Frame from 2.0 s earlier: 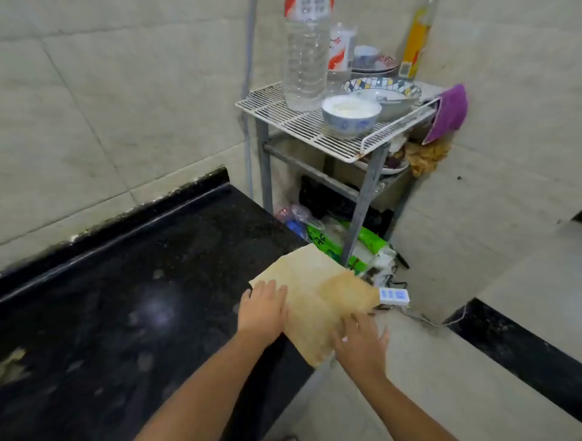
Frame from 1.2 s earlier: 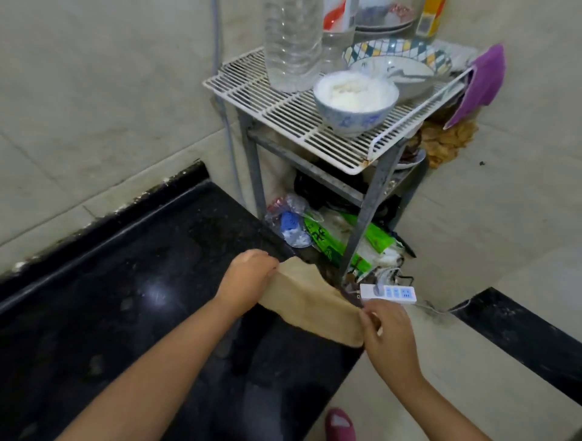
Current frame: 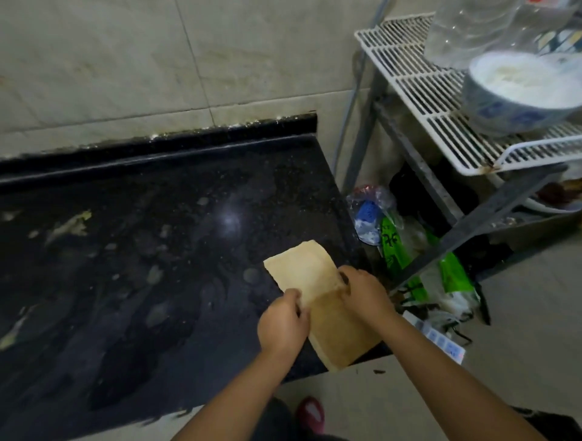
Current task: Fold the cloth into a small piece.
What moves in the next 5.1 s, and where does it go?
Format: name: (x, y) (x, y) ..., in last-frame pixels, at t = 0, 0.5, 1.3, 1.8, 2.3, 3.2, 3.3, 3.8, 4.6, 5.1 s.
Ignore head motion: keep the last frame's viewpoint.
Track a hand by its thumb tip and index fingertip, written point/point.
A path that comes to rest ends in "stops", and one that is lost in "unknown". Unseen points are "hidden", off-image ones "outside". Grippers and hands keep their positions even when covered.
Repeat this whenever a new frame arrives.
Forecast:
yellow cleaning cloth: (322, 302) (324, 307) (317, 297) (313, 308) (310, 311) (314, 311) (312, 312) (315, 316) (336, 288) (325, 299)
left hand: (304, 295)/(296, 279) (293, 309)/(295, 298) (284, 302)/(285, 290) (281, 317)/(280, 308) (280, 318)/(279, 308) (277, 312)/(278, 303) (276, 313)/(279, 303) (272, 303)/(273, 293) (303, 262)/(307, 269) (287, 337)/(291, 333)
right hand: (343, 282)/(336, 266) (346, 297)/(334, 279) (319, 248)/(323, 237) (305, 247)/(310, 229) (330, 301)/(339, 301) (332, 283)/(336, 288) (326, 289)/(328, 284) (333, 292)/(329, 267) (369, 271)/(359, 270) (360, 319)/(357, 322)

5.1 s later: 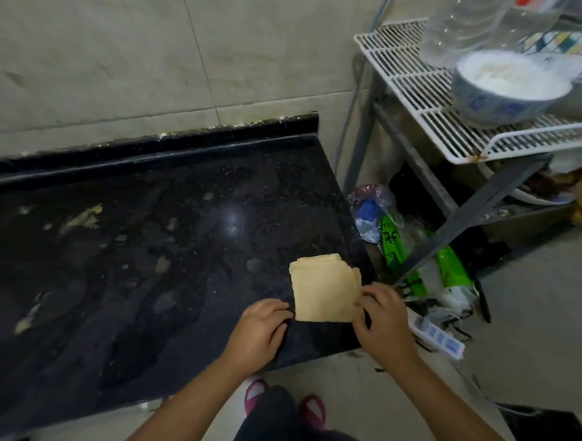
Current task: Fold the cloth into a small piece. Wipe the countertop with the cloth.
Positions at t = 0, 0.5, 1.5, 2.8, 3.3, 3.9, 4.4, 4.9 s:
yellow cleaning cloth: (325, 289) (343, 309) (286, 316) (270, 289) (363, 310) (335, 299) (275, 238) (306, 193)
left hand: (288, 322)/(292, 321) (252, 303)/(250, 315) (235, 311)/(244, 321) (208, 352)/(209, 337) (212, 358)/(212, 345) (235, 305)/(231, 305) (242, 289)/(237, 295) (248, 298)/(237, 294)
right hand: (358, 309)/(355, 312) (330, 301)/(336, 298) (258, 305)/(266, 295) (242, 291)/(247, 268) (340, 304)/(353, 282) (311, 301)/(311, 296) (252, 243)/(244, 225) (287, 197)/(288, 183)

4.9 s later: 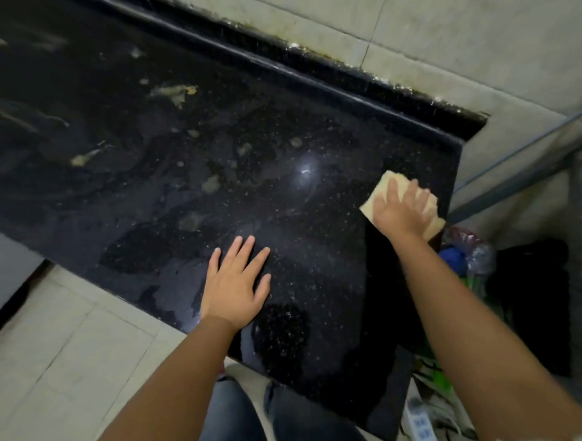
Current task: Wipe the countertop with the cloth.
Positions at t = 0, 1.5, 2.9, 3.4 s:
yellow cleaning cloth: (402, 206) (423, 164) (430, 181) (345, 221)
left hand: (265, 274)/(259, 259) (280, 214)/(274, 193) (281, 221)/(270, 209) (284, 217)/(274, 202)
right hand: (378, 195)/(390, 180) (401, 153)/(411, 141) (415, 167)/(429, 159) (319, 218)/(321, 199)

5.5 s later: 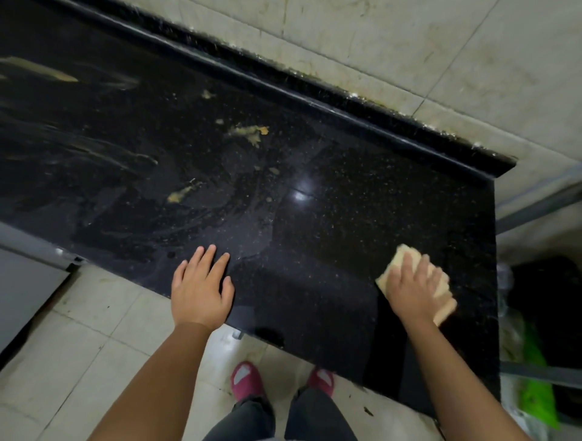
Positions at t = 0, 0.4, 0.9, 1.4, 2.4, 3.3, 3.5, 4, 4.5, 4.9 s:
yellow cleaning cloth: (416, 285) (279, 281) (339, 256) (309, 326) (330, 269) (315, 232) (237, 243) (377, 265) (275, 198) (386, 166)
left hand: (227, 276)/(221, 266) (226, 278)/(224, 267) (178, 289)/(176, 273) (175, 290)/(176, 274) (145, 281)/(138, 273) (143, 271)/(132, 244) (142, 274)/(130, 248) (192, 252)/(191, 255) (233, 231)/(230, 226) (232, 218)/(227, 215)
right hand: (397, 269)/(409, 253) (252, 281)/(254, 266) (316, 245)/(326, 225) (280, 321)/(281, 310) (300, 262)/(307, 236) (294, 223)/(298, 205) (210, 247)/(216, 237) (353, 253)/(356, 234) (252, 198)/(246, 184) (370, 155)/(377, 148)

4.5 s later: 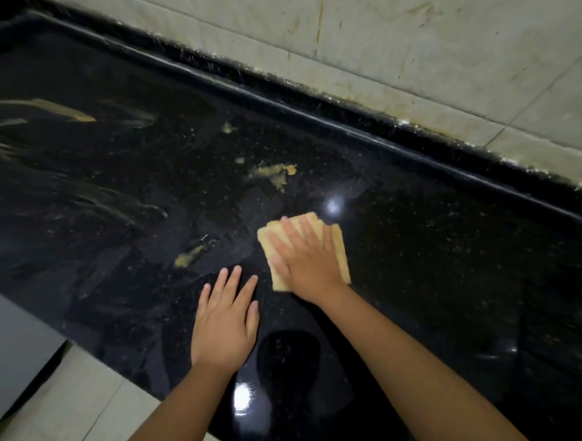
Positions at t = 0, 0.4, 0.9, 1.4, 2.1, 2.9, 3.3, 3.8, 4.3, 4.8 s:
yellow cleaning cloth: (304, 253) (447, 208) (329, 240) (435, 182) (414, 301) (464, 310) (462, 247) outside outside outside
left hand: (251, 303)/(249, 288) (251, 287)/(245, 274) (252, 295)/(246, 275) (256, 295)/(251, 274) (252, 296)/(245, 278) (252, 295)/(244, 277) (257, 300)/(247, 283) (321, 332)/(324, 295) (261, 402)/(262, 375) (149, 355)/(155, 323)
right hand: (276, 255)/(270, 234) (425, 194)/(434, 183) (300, 240)/(296, 220) (414, 164)/(432, 157) (379, 298)/(380, 272) (427, 297)/(424, 281) (434, 236)/(437, 217) (490, 426)/(481, 393) outside (250, 417)/(254, 397)

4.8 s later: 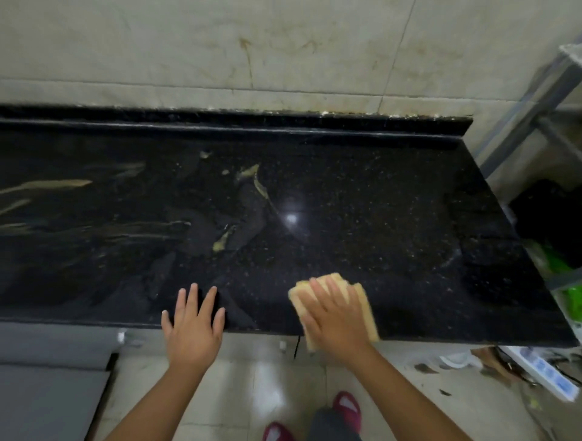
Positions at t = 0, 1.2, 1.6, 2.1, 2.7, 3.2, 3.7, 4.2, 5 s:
yellow cleaning cloth: (333, 311) (318, 212) (218, 260) (330, 237) (265, 305) (227, 228) (244, 295) (140, 268) (159, 222)
left hand: (218, 307)/(210, 289) (205, 300)/(201, 292) (165, 300)/(161, 299) (146, 297)/(137, 289) (154, 306)/(147, 308) (72, 275)/(85, 285) (72, 287)/(81, 279) (73, 287)/(80, 273) (75, 286)/(82, 272)
right hand: (306, 302)/(301, 305) (294, 209)/(295, 196) (195, 274)/(186, 264) (304, 234)/(299, 219) (241, 312)/(240, 309) (198, 224)/(204, 209) (215, 283)/(229, 271) (105, 274)/(118, 261) (129, 222)/(136, 206)

